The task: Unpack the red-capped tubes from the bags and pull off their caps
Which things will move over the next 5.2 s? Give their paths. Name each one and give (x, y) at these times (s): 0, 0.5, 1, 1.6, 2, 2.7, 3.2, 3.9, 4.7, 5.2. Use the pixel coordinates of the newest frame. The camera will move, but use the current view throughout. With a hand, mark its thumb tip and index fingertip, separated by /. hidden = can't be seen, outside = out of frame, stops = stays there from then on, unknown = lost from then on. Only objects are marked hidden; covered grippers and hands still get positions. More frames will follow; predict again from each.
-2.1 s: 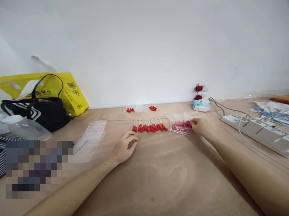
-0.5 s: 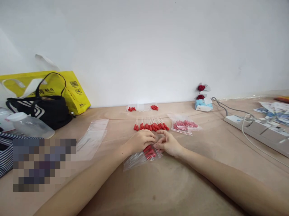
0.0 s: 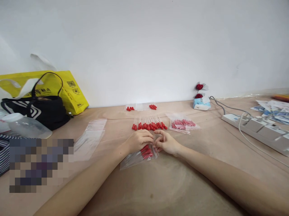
clear zip bag: (139, 156) (138, 156) (138, 157) (138, 158) (139, 153) (149, 156) (147, 145) stops
left hand: (152, 142)/(154, 144) (153, 142)/(154, 145) (148, 140)/(150, 145) (149, 142)/(149, 147) (144, 140)/(146, 145) (140, 136)/(138, 140) (137, 144)/(139, 144) (142, 147)/(145, 146) (143, 149)/(147, 146) (138, 144)/(144, 146)
right hand: (154, 145)/(154, 134) (156, 146)/(154, 133) (157, 146)/(153, 144) (154, 147)/(155, 150) (157, 144)/(158, 148) (159, 137)/(157, 137) (153, 155)/(150, 140) (153, 156)/(150, 140) (153, 155)/(149, 138) (153, 154)/(149, 137)

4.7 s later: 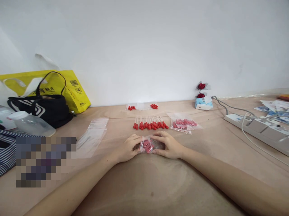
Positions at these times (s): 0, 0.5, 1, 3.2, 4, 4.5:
bunch of red-capped tubes: hidden (143, 143) (135, 142) (132, 125) stops
left hand: (144, 147)/(148, 145) (139, 142)/(144, 145) (137, 145)/(138, 143) (136, 122)/(135, 122) (139, 143)/(142, 140) (144, 148)/(151, 144)
right hand: (154, 154)/(150, 137) (154, 152)/(150, 136) (154, 152)/(150, 137) (153, 152)/(150, 139) (155, 145)/(152, 137) (155, 144)/(152, 139)

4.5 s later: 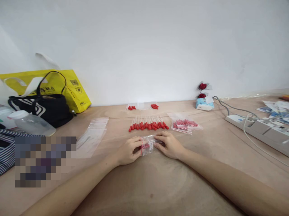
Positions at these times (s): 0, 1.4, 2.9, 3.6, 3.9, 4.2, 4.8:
bunch of red-capped tubes: (144, 146) (125, 145) hidden (131, 125) stops
left hand: (143, 149)/(151, 145) (124, 151)/(131, 141) unknown

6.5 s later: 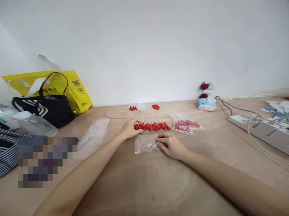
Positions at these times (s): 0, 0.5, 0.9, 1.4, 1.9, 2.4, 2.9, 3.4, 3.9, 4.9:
clear zip bag: (147, 143) (147, 143) (148, 146) (147, 149) (83, 153) (87, 154) stops
clear zip bag: hidden hidden hidden hidden (190, 124) (190, 124) (187, 123) (187, 121) (154, 156) (144, 155)
left hand: (142, 130)/(141, 124) (140, 129)/(140, 123) (140, 142)/(136, 136) (136, 145)/(137, 144) (96, 127)/(96, 126) (112, 140)/(112, 135) (143, 146)/(144, 142) (142, 146)/(144, 143) (142, 138)/(142, 133) (150, 142)/(154, 136)

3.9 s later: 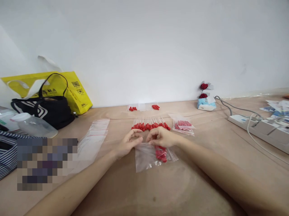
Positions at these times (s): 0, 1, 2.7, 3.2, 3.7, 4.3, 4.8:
clear zip bag: (154, 156) (145, 155) (144, 160) (143, 160) (143, 159) (142, 161) (143, 162)
left hand: (142, 138)/(142, 133) (151, 143)/(154, 136) (155, 141)/(155, 144) (156, 143)/(155, 145) (152, 141)/(153, 145) (154, 143)/(155, 146) (152, 144)/(150, 147)
right hand: (149, 144)/(147, 144) (157, 142)/(157, 146) unknown

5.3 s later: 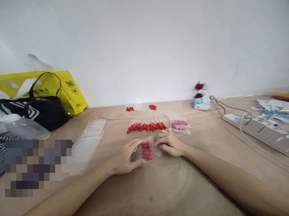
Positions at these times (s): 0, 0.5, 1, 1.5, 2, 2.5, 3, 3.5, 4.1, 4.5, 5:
bunch of red-capped tubes: hidden hidden hidden (150, 144) (153, 142) (157, 140) (176, 112) (167, 122) (164, 123) stops
red-capped tube: hidden hidden hidden hidden hidden hidden hidden hidden (151, 148) (157, 140) (166, 118)
left hand: (144, 160)/(146, 141) (145, 157)/(149, 142) (147, 158)/(148, 143) (146, 156)/(148, 142) stops
right hand: (159, 146)/(156, 148) (151, 154)/(147, 145) (155, 162)/(154, 152) (158, 150)/(150, 144) (157, 148)/(151, 142) (160, 143)/(159, 138) (176, 113)/(177, 112) (166, 125)/(164, 124) (159, 153)/(158, 148) (162, 139)/(163, 138) (167, 120)/(167, 119)

